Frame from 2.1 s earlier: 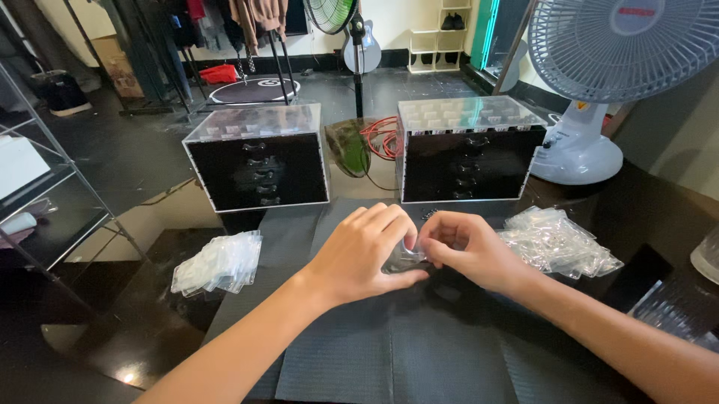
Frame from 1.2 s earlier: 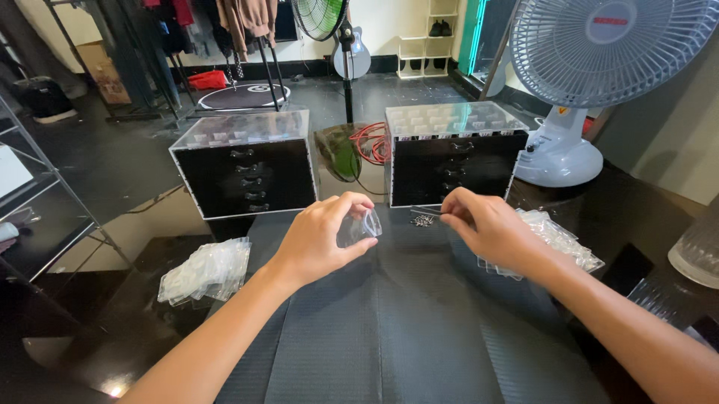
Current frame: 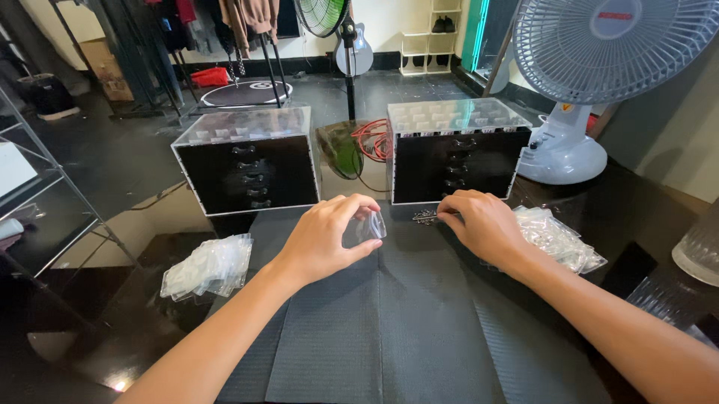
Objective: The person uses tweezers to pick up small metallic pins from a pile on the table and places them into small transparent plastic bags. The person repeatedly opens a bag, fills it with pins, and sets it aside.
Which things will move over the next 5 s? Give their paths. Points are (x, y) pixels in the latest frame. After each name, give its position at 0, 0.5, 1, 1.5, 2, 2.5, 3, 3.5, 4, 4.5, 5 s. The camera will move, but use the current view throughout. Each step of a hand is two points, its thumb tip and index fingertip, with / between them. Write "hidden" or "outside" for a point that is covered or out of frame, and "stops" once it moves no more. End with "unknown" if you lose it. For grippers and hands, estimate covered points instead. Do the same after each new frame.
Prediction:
metal tweezers: (437, 218) (423, 215) (415, 231) (419, 221) (407, 264) (414, 264) stops
small clear plastic bag: (365, 228) (368, 231) (374, 237) (369, 229) (373, 228) (397, 243) (404, 245) (404, 249) (407, 245) (485, 203) (544, 225)
left hand: (375, 244)/(375, 213) (378, 250)/(377, 214) (388, 259)/(387, 217) (383, 249)/(377, 208) (386, 249)/(382, 210) (390, 229)/(394, 220) (397, 232)/(396, 216) (401, 238)/(402, 236) (400, 226)/(399, 226) (377, 218)/(380, 227) (373, 234)/(368, 246)
right hand: (446, 217)/(445, 218) (435, 216)/(429, 216) (423, 234)/(417, 233) (431, 228)/(426, 223) (413, 264)/(415, 265) (420, 231)/(411, 231) (421, 224)/(418, 232) (413, 237)/(406, 236) (418, 227)/(412, 229) (486, 185)/(485, 190) (528, 219)/(541, 215)

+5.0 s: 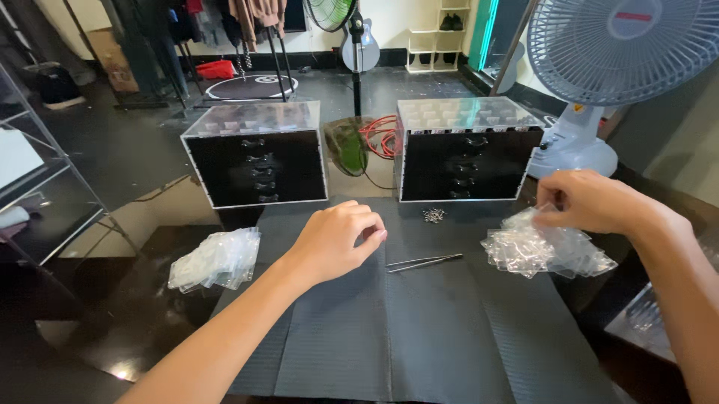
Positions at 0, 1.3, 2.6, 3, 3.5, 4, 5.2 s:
metal tweezers: (425, 263) (425, 263) (425, 263) (425, 263) (425, 263) (425, 263) (461, 220)
small clear plastic bag: hidden (196, 237) (414, 233) (413, 242) (420, 247) (416, 229) (386, 215)
left hand: (380, 233)/(375, 244) (179, 229)/(201, 222) (416, 220)/(423, 212) (425, 230)/(425, 227) (434, 232)/(419, 231) (426, 245)/(430, 208) (399, 230)/(397, 210)
right hand: (536, 221)/(549, 217) (464, 245)/(471, 249) (433, 230)/(428, 240) (433, 234)/(427, 245) (425, 242)/(424, 242) (434, 228)/(430, 226) (467, 222)/(468, 225)

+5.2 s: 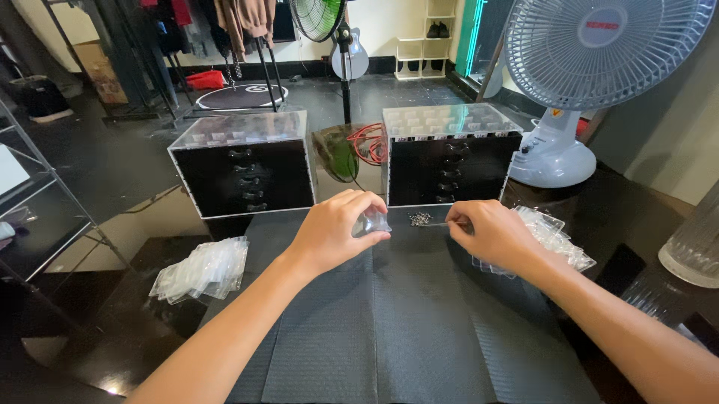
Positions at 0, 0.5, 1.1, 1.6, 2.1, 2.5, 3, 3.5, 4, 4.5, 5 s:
metal tweezers: (445, 224) (432, 218) (428, 221) (407, 269) stops
small clear plastic bag: (371, 222) (375, 227) (374, 219) (392, 242) (410, 241) (416, 250) (412, 243) (509, 215) hidden hidden hidden
small clear plastic bag: hidden hidden hidden hidden hidden hidden hidden hidden (202, 262) (209, 236) (409, 222)
left hand: (384, 237)/(381, 216) (388, 243)/(388, 212) (398, 237)/(386, 206) (407, 228)/(391, 218) (404, 223)/(402, 223) (409, 230)/(411, 230) (406, 224)/(407, 225) (352, 187)/(356, 178) (207, 259)/(216, 252) (205, 215)/(225, 203) (402, 203)/(416, 199)
right hand: (450, 227)/(452, 229) (444, 218)/(443, 221) (441, 227)/(434, 226) (413, 242)/(406, 232) (425, 222)/(419, 223) (421, 233)/(418, 232) (422, 226)/(419, 227) (513, 204)/(520, 213) (515, 209)/(538, 214) (460, 234)/(466, 235) (426, 222)/(418, 228)

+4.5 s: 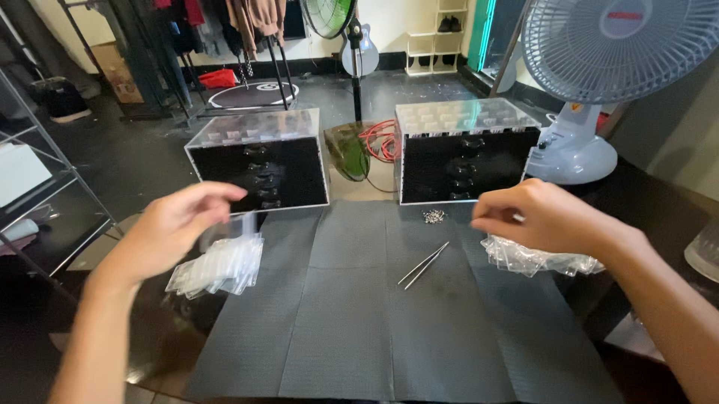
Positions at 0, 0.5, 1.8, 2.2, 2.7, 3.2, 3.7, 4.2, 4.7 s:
metal tweezers: (425, 264) (425, 264) (425, 264) (425, 264) (422, 263) (449, 215) (455, 215) stops
small clear plastic bag: (228, 231) (425, 218) (427, 235) (418, 226) (383, 207) (378, 205) (383, 210) stops
left hand: (224, 211)/(243, 198) (418, 199)/(433, 194) (435, 226)/(421, 227) (429, 241)/(428, 203) (400, 217)/(394, 195) (394, 216)/(387, 192) (397, 222)/(392, 199) stops
right hand: (477, 229)/(483, 231) (442, 218)/(434, 223) (437, 233)/(438, 240) (438, 222)/(438, 231) (433, 265)/(428, 254) (465, 215)/(461, 213) (469, 220)/(471, 221) stops

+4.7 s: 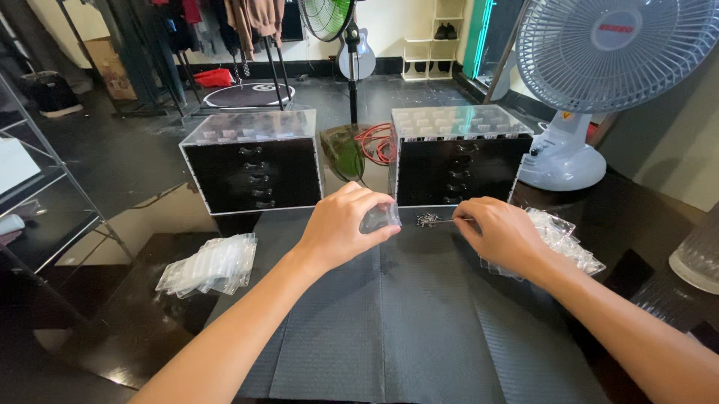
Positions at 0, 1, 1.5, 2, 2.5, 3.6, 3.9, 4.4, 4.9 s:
metal tweezers: (451, 220) (441, 207) (432, 211) (416, 269) (420, 279) stops
small clear plastic bag: (381, 219) (384, 224) (387, 223) (382, 227) (417, 251) (490, 235) (538, 223) hidden hidden
left hand: (394, 229)/(390, 206) (396, 241)/(390, 216) (408, 239)/(391, 215) (397, 211)/(385, 218) (415, 232)/(408, 256) (407, 230)/(410, 232) (389, 223)/(373, 236) (212, 248)/(219, 239) (189, 272)/(199, 257)
right hand: (462, 224)/(460, 225) (455, 212)/(451, 209) (449, 216)/(443, 214) (423, 265)/(421, 271) (432, 236)/(426, 233) (489, 220)/(498, 230) (547, 212)/(552, 221) (525, 228)/(549, 234) (485, 249)/(498, 257)

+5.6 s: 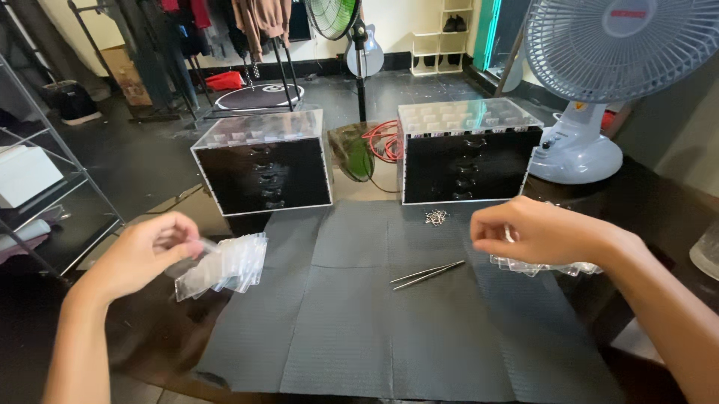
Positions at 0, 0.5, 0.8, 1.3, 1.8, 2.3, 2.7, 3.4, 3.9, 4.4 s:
metal tweezers: (428, 274) (428, 274) (428, 274) (428, 274) (428, 274) (428, 274) (441, 221) (458, 220) stops
small clear plastic bag: (193, 256) (416, 234) (423, 232) (420, 252) (417, 234) (396, 218) (387, 216) (393, 220) stops
left hand: (200, 250)/(197, 249) (431, 227)/(427, 208) (436, 219)/(429, 211) (437, 237)/(422, 225) (431, 251)/(428, 213) (409, 235)/(406, 202) (399, 229)/(395, 203) (404, 234)/(401, 208) (405, 237)/(402, 211) (404, 240)/(402, 213)
right hand: (481, 246)/(491, 257) (439, 220)/(430, 223) (441, 219)/(435, 223) (435, 236)/(436, 236) (439, 228)/(437, 226) (434, 266)/(433, 260) (452, 232)/(447, 230) (466, 222)/(465, 225) stops

